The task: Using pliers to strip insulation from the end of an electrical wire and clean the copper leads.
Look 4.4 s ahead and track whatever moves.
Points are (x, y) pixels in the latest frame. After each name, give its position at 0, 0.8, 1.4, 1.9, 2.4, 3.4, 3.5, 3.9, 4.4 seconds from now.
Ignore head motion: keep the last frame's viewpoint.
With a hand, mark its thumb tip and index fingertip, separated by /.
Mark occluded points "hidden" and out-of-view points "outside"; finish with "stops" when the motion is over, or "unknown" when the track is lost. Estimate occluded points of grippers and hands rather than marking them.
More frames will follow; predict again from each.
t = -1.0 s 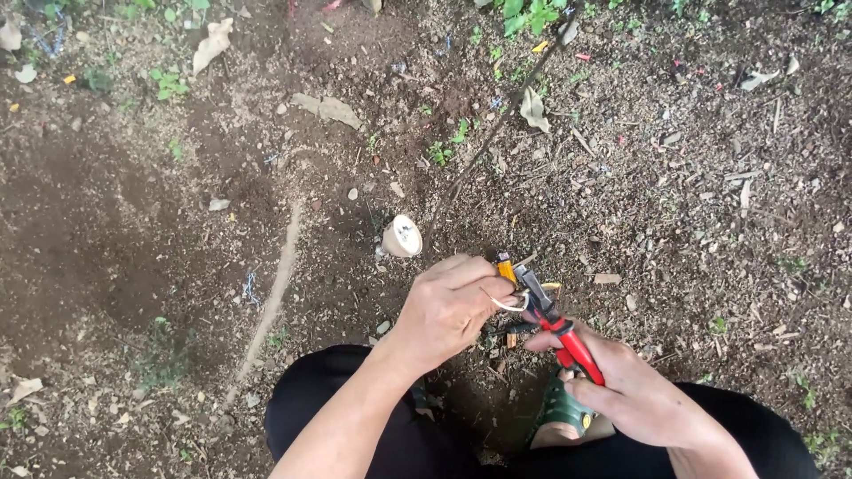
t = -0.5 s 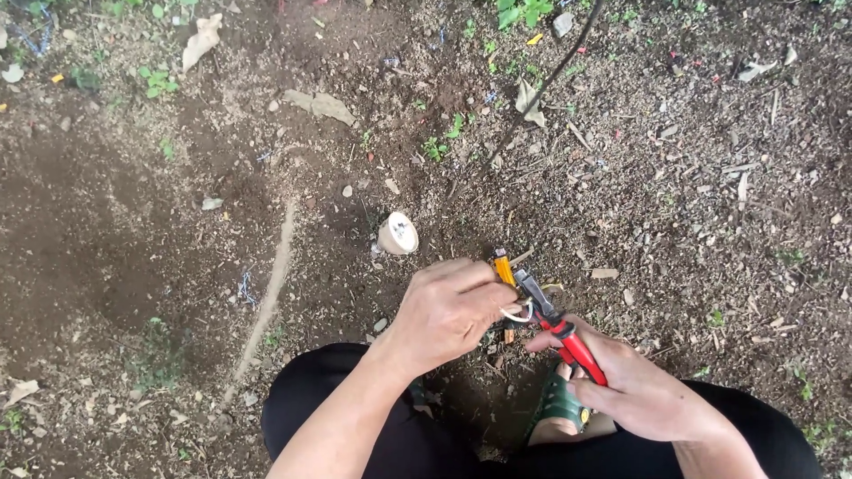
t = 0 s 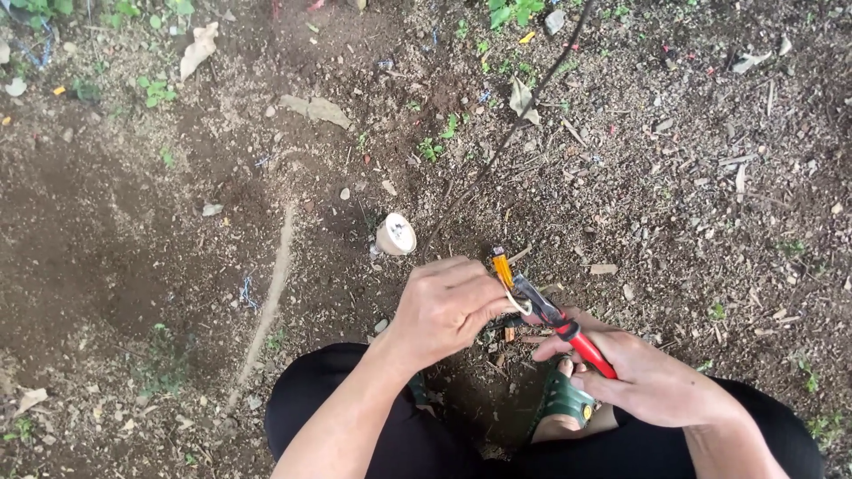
red-handled pliers: (562, 326) (567, 314) (682, 216) (543, 279) (551, 291) (551, 298) (553, 293) (553, 305) (550, 313)
electrical wire with white and dark leads: (515, 303) (534, 285) (492, 278) (475, 251) (513, 273) (517, 273) (514, 271) (515, 282) (509, 291)
left hand: (516, 302)/(505, 304) (534, 292)/(517, 286) (501, 265)/(516, 251) (465, 254)/(477, 236) (501, 279)/(507, 267) (516, 284)/(519, 281) (513, 280)/(514, 281) (514, 292)/(515, 291) (511, 296)/(512, 298)
right hand: (567, 373)/(537, 362) (561, 369)/(540, 317) (645, 266)/(668, 240) (583, 323)/(554, 282) (543, 324)/(551, 295) (550, 317)/(565, 328) (546, 333)/(550, 330) (557, 373)/(531, 315) (546, 377)/(523, 324)

